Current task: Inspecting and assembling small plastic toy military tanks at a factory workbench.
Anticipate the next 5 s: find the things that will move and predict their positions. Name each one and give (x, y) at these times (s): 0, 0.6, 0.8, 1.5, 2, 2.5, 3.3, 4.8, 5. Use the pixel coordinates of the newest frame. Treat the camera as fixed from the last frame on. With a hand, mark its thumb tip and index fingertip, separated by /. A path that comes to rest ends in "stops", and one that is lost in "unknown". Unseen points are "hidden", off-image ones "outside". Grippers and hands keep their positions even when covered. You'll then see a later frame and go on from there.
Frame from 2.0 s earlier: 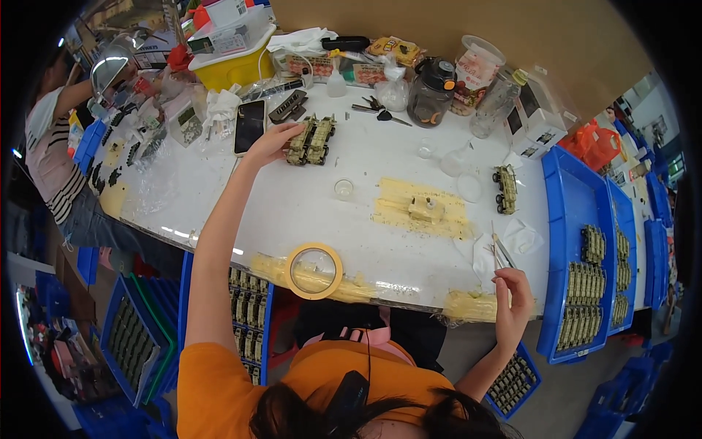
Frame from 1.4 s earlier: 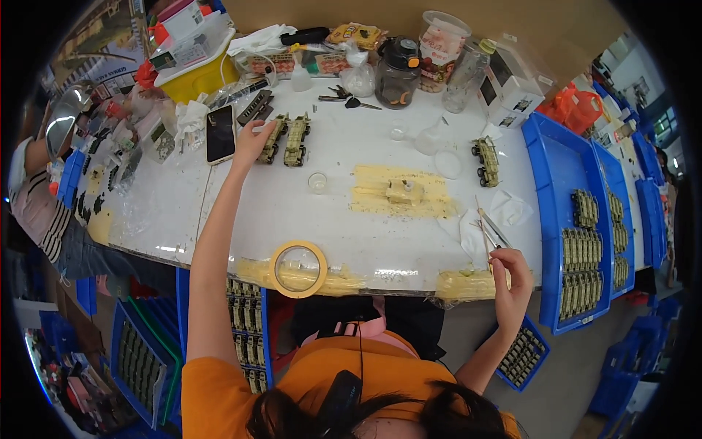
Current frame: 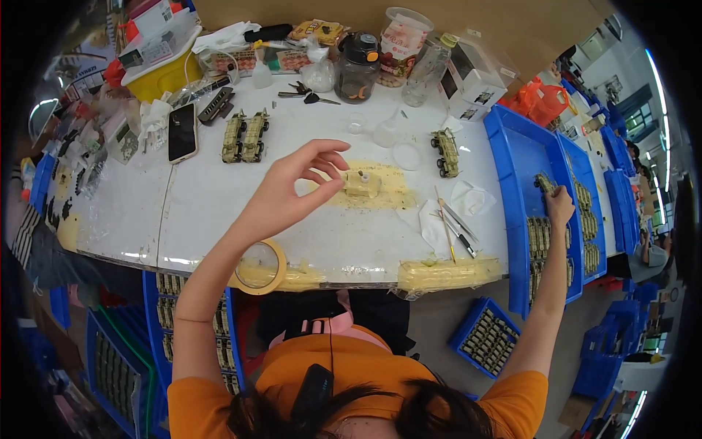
camouflage toy military truck: (546, 187) (390, 153) (359, 147) (209, 141) (238, 170) (339, 143) (319, 130) (329, 139) (329, 140)
camouflage toy military truck: (445, 153) (445, 153) (445, 153) (445, 153) (445, 153) (452, 154) (377, 129) (368, 140) (368, 141)
yellow masking tape roll: (258, 264) (258, 264) (258, 264) (250, 260) (184, 213) stops
left hand: (337, 185)/(346, 152) (400, 174)/(405, 154) (367, 154)/(375, 146) (198, 144)/(225, 119) (237, 177)/(263, 145) (341, 140)/(361, 136) (327, 142)/(335, 124) (331, 163)/(337, 138) (330, 165)/(337, 139)
right hand: (552, 195)/(558, 198) (405, 191)/(419, 180) (440, 158)/(446, 156) (276, 283)/(267, 272) (351, 194)/(349, 186) (452, 139)/(452, 147) (371, 145)/(369, 121) (350, 169)/(353, 135) (351, 170)/(353, 136)

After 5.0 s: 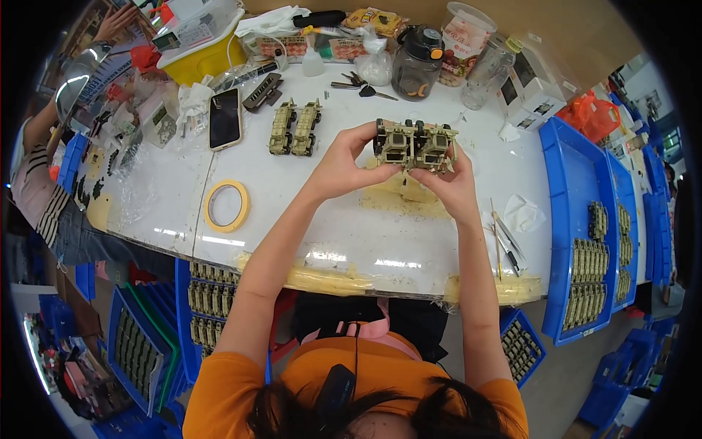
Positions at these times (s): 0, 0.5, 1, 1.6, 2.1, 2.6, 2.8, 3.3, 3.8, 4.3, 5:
camouflage toy military truck: (395, 144) (395, 145) (395, 146) (395, 145) (394, 148) (386, 139) (380, 134) (376, 128) (393, 140) (393, 146) (395, 140)
camouflage toy military truck: (434, 148) (435, 149) (434, 148) (434, 147) (434, 150) (433, 145) (435, 143) (445, 134) (449, 140) (450, 147) (448, 140)
left hand: (393, 171)/(401, 142) (394, 172)/(403, 142) (394, 172)/(401, 144) (396, 171)/(402, 145) (397, 167)/(404, 140) (393, 155)/(398, 133) (387, 142)/(393, 127) (365, 127)/(395, 119) (376, 142)/(408, 126) (377, 153)/(407, 135) (378, 148)/(408, 130)

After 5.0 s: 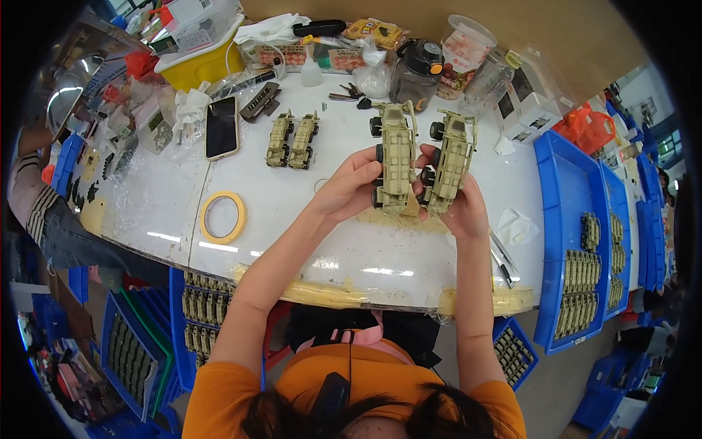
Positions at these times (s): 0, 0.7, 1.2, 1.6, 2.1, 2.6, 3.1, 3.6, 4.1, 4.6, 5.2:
camouflage toy military truck: (395, 157) (398, 146) (404, 141) (406, 144) (405, 143) (408, 143) (408, 145) (407, 145) (408, 145) (406, 142) (404, 140)
camouflage toy military truck: (449, 161) (455, 154) (457, 150) (456, 149) (457, 143) (451, 146) (453, 146) (458, 149) (457, 149) (452, 149) (450, 147)
left hand: (378, 166)/(408, 146) (389, 156)/(396, 137) (391, 156)/(397, 130) (392, 167)/(394, 131) (387, 168)/(392, 130) (386, 168)/(393, 128) (387, 168)/(395, 129) (387, 168)/(394, 130) stops
right hand: (456, 167)/(420, 147) (448, 164)/(433, 141) (457, 159)/(442, 140) (472, 155)/(445, 138) (474, 149)/(448, 134) (469, 152)/(444, 135) (472, 150)/(444, 134) (468, 150)/(445, 137) (470, 149)/(445, 133) (466, 151)/(441, 135) (464, 150)/(440, 135)

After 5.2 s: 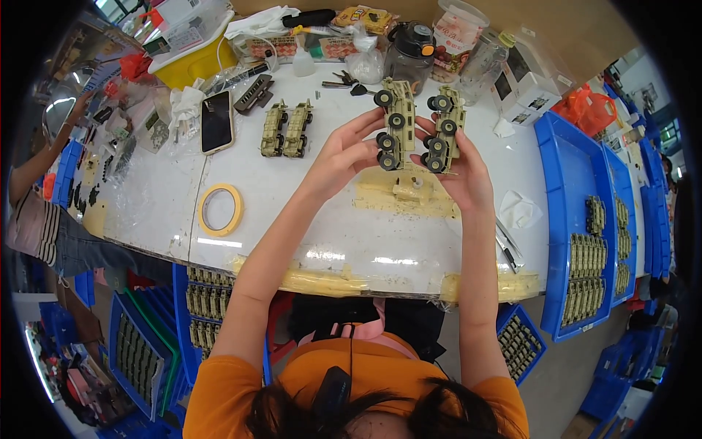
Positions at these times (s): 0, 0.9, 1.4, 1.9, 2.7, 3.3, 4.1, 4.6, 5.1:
camouflage toy military truck: (396, 124) (395, 124) hidden hidden (393, 136) (385, 137) (392, 129) (381, 120) (375, 127)

